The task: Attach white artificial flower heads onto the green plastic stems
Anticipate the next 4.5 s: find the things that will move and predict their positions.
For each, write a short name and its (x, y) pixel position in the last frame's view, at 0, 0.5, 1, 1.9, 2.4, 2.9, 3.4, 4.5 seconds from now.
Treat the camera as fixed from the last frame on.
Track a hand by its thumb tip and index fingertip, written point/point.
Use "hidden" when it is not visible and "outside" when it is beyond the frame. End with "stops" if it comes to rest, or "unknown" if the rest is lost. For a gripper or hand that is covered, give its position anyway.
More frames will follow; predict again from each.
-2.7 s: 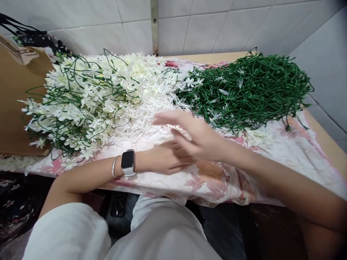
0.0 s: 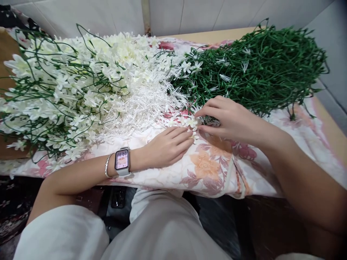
white flower head: hidden hidden hidden (186, 128) (186, 128) (185, 126) (182, 124) (182, 117)
left hand: (187, 150)/(193, 141) (182, 142)/(184, 140) (182, 138)/(187, 133) (183, 136)/(183, 131) (181, 131)/(182, 131) (180, 129)/(181, 128) (178, 122)/(175, 123) (178, 122)/(176, 122)
right hand: (199, 123)/(197, 119) (199, 115)/(192, 113) (199, 105)/(197, 109) (232, 89)/(221, 93) (202, 110)/(196, 116) (202, 107)/(198, 112) (191, 122)/(189, 125) (190, 123)/(188, 127)

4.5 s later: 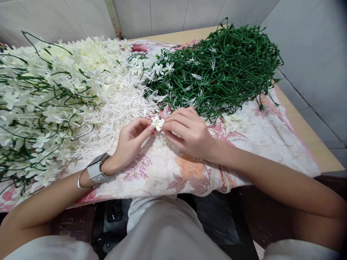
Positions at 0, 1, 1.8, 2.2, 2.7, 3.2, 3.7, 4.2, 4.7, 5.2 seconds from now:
white flower head: (157, 123) (159, 127) (160, 128) (161, 127) (158, 125) (160, 127) (169, 100) (162, 111) (158, 156) (158, 152)
green plastic stem: hidden hidden hidden hidden hidden hidden hidden hidden (154, 140) (150, 149)
left hand: (155, 128)/(153, 129) (156, 132)/(156, 125) (157, 132)/(158, 127) (158, 133)/(155, 125) (155, 131)/(151, 124) (156, 133)/(155, 127) (151, 129)/(153, 125) (148, 127)/(150, 121) (155, 133)/(155, 122) (157, 134)/(159, 124)
right hand: (166, 129)/(165, 133) (166, 125)/(164, 127) (163, 128)/(164, 134) (164, 126)/(163, 132) (163, 129)/(161, 132) (163, 132)/(164, 134) (170, 104)/(169, 105) (167, 116)/(171, 122) (161, 153)/(162, 158) (162, 164)/(165, 169)

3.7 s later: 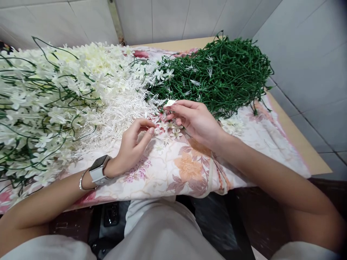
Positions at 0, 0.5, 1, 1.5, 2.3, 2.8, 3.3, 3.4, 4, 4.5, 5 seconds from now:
white flower head: (170, 104) (163, 114) (158, 157) (158, 153) (158, 147) (164, 130) (161, 134) (160, 134) (160, 138) (160, 145) (158, 136)
green plastic stem: hidden hidden (155, 142) (151, 150) (149, 153) (141, 157) (145, 161) (145, 161) (144, 159) hidden hidden
left hand: (153, 131)/(154, 127) (149, 129)/(152, 123) (156, 135)/(156, 124) (157, 136)/(160, 126) (160, 135)/(157, 142) (155, 126)/(156, 139) (161, 137)/(155, 152) (160, 137)/(155, 151) (158, 132)/(148, 152) (161, 140)/(148, 153) (156, 130)/(149, 146)
right hand: (170, 107)/(170, 108) (167, 118)/(171, 125) (162, 155)/(162, 159) (162, 165)/(165, 170) (161, 161)/(162, 165) (169, 132)/(170, 138) (166, 136)/(166, 140) (165, 136)/(164, 139) (165, 139)/(162, 144) (165, 143)/(162, 148) (163, 137)/(161, 142)

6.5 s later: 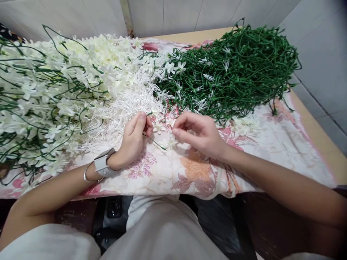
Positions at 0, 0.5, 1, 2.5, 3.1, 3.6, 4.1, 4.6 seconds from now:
white flower head: (157, 121) (158, 121) (161, 120) (170, 146) (167, 143) stops
green plastic stem: (153, 141) (152, 141) (154, 144) (156, 152) (156, 145) (153, 147) (151, 139) (149, 140)
left hand: (147, 112)/(152, 128) (143, 111)/(151, 125) (152, 118)/(157, 133) (165, 133)/(167, 142) (164, 134)/(166, 134) (164, 133)/(166, 130) (167, 135)/(168, 128) (164, 133)/(164, 135)
right hand: (172, 134)/(176, 134) (180, 129)/(179, 129) (193, 105)/(188, 102) (186, 112)/(186, 111) (192, 110)/(181, 113) (175, 132)/(175, 131) (175, 129)/(171, 131) (178, 128)/(171, 119)

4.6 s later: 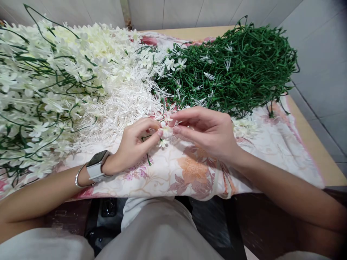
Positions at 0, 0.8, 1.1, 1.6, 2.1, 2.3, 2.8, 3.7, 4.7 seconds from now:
green plastic stem: (145, 141) (145, 140) (145, 141) (145, 140) (145, 141) (145, 141) (145, 140) (156, 144) (157, 134)
left hand: (162, 133)/(162, 135) (162, 134)/(161, 136) (161, 132)/(164, 129) (162, 135)/(165, 133) (162, 133)/(164, 129) (162, 132)/(164, 129) (161, 135)/(163, 131) (160, 149)/(161, 149) (161, 140)/(162, 138)
right hand: (177, 129)/(170, 119) (175, 130)/(171, 133) (173, 128)/(170, 131) (170, 131)/(168, 134) (171, 133)/(169, 132) (173, 130)/(170, 132) (172, 131)/(170, 133) (178, 130)/(178, 131) (174, 134)/(171, 139)

